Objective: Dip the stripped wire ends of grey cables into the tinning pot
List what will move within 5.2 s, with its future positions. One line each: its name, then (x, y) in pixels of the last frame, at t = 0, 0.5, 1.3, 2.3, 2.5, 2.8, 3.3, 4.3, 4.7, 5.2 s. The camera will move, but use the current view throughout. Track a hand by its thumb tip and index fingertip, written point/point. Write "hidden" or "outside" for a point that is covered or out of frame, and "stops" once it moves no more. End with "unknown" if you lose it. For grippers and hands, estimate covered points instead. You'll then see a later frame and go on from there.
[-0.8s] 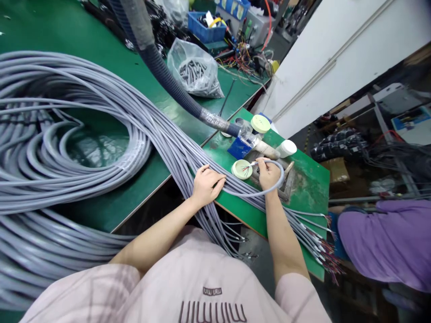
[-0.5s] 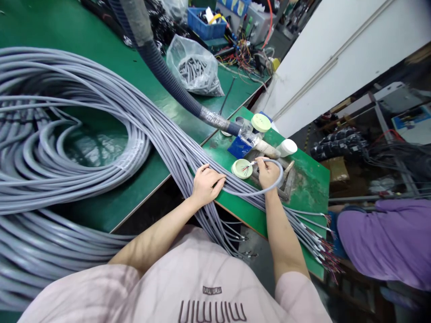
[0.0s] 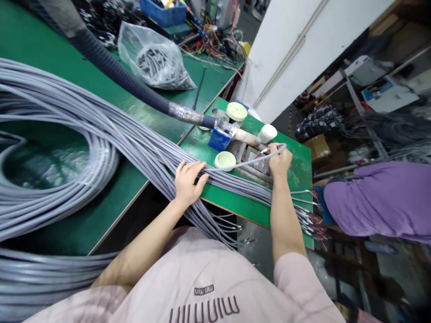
grey cable with stripped wire ends: (266, 157) (260, 154) (257, 216) (234, 232) (234, 232) (234, 231) (238, 231) (242, 236) (247, 227) (243, 222)
left hand: (207, 174)/(206, 165) (208, 174)/(207, 163) (220, 184)/(222, 190) (232, 205)/(233, 214) (232, 206)/(233, 215) (234, 205)/(230, 216) (240, 206)/(238, 214) (242, 207)/(243, 211) (246, 210)/(244, 219) (242, 205)/(234, 210)
right hand: (273, 145)/(268, 147) (272, 147)/(268, 150) (247, 204)/(241, 198) (234, 228)/(221, 230) (235, 228)/(222, 228) (236, 229)/(224, 226) (243, 231)/(229, 226) (245, 235)/(235, 229) (243, 225)/(252, 206) (237, 217)/(243, 199)

